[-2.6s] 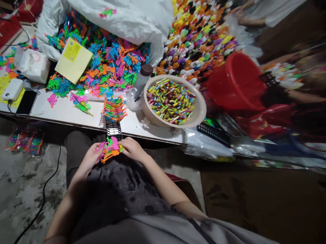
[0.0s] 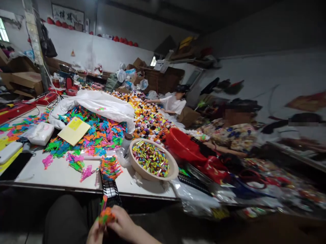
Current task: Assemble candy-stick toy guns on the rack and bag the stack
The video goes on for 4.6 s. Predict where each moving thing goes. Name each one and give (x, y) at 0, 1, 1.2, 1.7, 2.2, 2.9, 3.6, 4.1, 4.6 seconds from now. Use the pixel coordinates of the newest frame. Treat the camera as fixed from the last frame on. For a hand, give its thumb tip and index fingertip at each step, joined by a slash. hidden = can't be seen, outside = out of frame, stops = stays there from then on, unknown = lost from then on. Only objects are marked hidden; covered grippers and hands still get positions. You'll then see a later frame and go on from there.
orange and green toy gun: (106, 218) (137, 185) (134, 187) (130, 181) (122, 180) (119, 178) (118, 179) hidden hidden
green and pink toy gun: (103, 205) (101, 199) (109, 205) (104, 200) (95, 211) (100, 186) (110, 182) stops
left hand: (105, 218)/(108, 222) (100, 216)/(102, 221) (107, 218)/(102, 230) (108, 215)/(109, 216) (98, 217)/(102, 207) (104, 186)/(103, 184) (108, 184)/(106, 181) (108, 183)/(106, 182) (108, 184)/(107, 179)
right hand: (105, 222)/(107, 222) (133, 193)/(129, 188) (133, 191)/(131, 187) (122, 182)/(123, 181) (121, 184)/(121, 184) (118, 182)/(119, 181) stops

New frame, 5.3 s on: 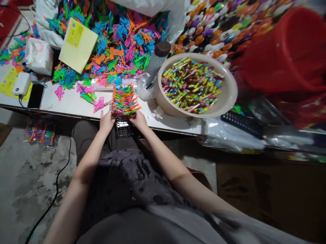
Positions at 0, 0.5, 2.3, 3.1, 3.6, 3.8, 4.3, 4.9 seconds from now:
pink toy gun: (100, 104) (100, 104) (94, 126) (117, 154) (119, 155) (125, 162) (122, 162) (152, 125)
pink toy gun: (88, 89) (88, 89) (83, 141) (105, 150) (106, 148) (112, 151) (118, 148) (105, 138)
left hand: (114, 116)/(116, 115) (97, 112)/(93, 101) (90, 143)/(89, 136) (114, 151)/(117, 141) (115, 148)/(118, 143) (116, 149)/(118, 146) (114, 148)/(118, 155) (104, 148)/(101, 143)
right hand: (129, 117)/(130, 115) (146, 117)/(143, 116) (141, 120)/(138, 116) (104, 149)/(96, 140) (107, 147)/(95, 139) (111, 146)/(96, 144) (119, 137)/(115, 136) (138, 125)/(142, 125)

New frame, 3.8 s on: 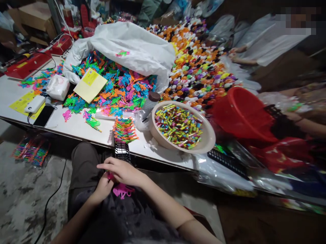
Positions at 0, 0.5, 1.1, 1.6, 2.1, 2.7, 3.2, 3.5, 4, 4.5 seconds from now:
pink toy gun: (122, 192) (120, 192) (150, 155) (141, 149) (144, 151) (139, 145) (134, 147) (136, 144) (134, 143) (129, 142)
pink toy gun: (111, 177) (117, 174) (105, 163) (103, 163) (100, 165) (100, 156) (121, 144) (124, 146) (124, 143) (123, 144)
left hand: (114, 175)/(117, 173) (113, 174)/(116, 183) (102, 173)/(100, 167) (97, 171)/(100, 171) (99, 170)/(99, 170) (106, 161)/(101, 159) (119, 145)/(117, 143) (119, 148)/(118, 145) (120, 146)/(119, 144) (120, 146)/(118, 141)
right hand: (112, 171)/(98, 167) (120, 162)/(115, 162) (138, 154)/(141, 154) (134, 151)/(136, 148) (134, 151)/(133, 149) (131, 147)/(132, 144) (131, 147)/(133, 146) (130, 145)/(130, 143) (129, 146)/(130, 144) (128, 145)/(129, 141)

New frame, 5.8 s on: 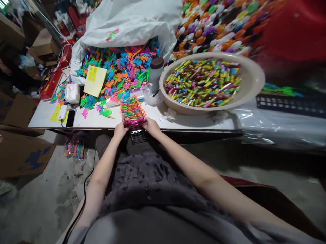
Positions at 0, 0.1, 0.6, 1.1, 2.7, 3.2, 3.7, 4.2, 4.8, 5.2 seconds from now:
green toy gun: (106, 113) (106, 113) (101, 108) (92, 113) (114, 141) (121, 147) (120, 145) (108, 146) (112, 145) (118, 142)
blue and pink toy gun: (100, 108) (100, 108) (100, 108) (97, 109) (120, 139) (128, 143) (136, 147) (142, 136) (163, 119) (153, 124)
right hand: (142, 125)/(142, 123) (146, 123)/(145, 122) (154, 117)/(152, 117) (152, 120)/(152, 120) unknown

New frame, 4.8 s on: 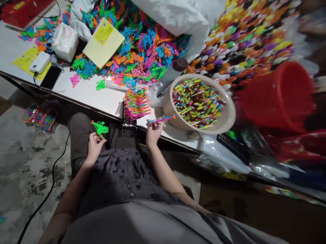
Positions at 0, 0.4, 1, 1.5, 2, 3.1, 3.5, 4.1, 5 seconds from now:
black rack with stacked toy guns: (135, 107) (135, 107) (135, 107) (135, 107) (135, 107) (132, 107) (120, 112) (114, 92) (118, 93)
green toy gun: (100, 128) (108, 127) (121, 113) (124, 122) hidden (126, 117) (117, 123) (112, 104) (113, 104)
blue and pink toy gun: (161, 120) (147, 120) (137, 117) (135, 121) (135, 116) hidden hidden hidden hidden
left hand: (105, 139)/(100, 135) (112, 134)/(108, 131) (126, 117)/(123, 114) (121, 121)/(122, 118) unknown
right hand: (150, 123)/(153, 122) (140, 123)/(143, 121) (135, 119)/(139, 119) (133, 120)/(134, 115) (134, 119)/(134, 116) (134, 119)/(134, 116) (125, 122)/(124, 116) (119, 106)/(120, 104) (121, 108)/(122, 107)

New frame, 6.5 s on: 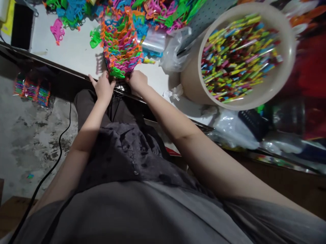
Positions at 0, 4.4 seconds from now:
black rack with stacked toy guns: (121, 49) (111, 64)
left hand: (113, 81)/(112, 77) (104, 130)/(93, 120)

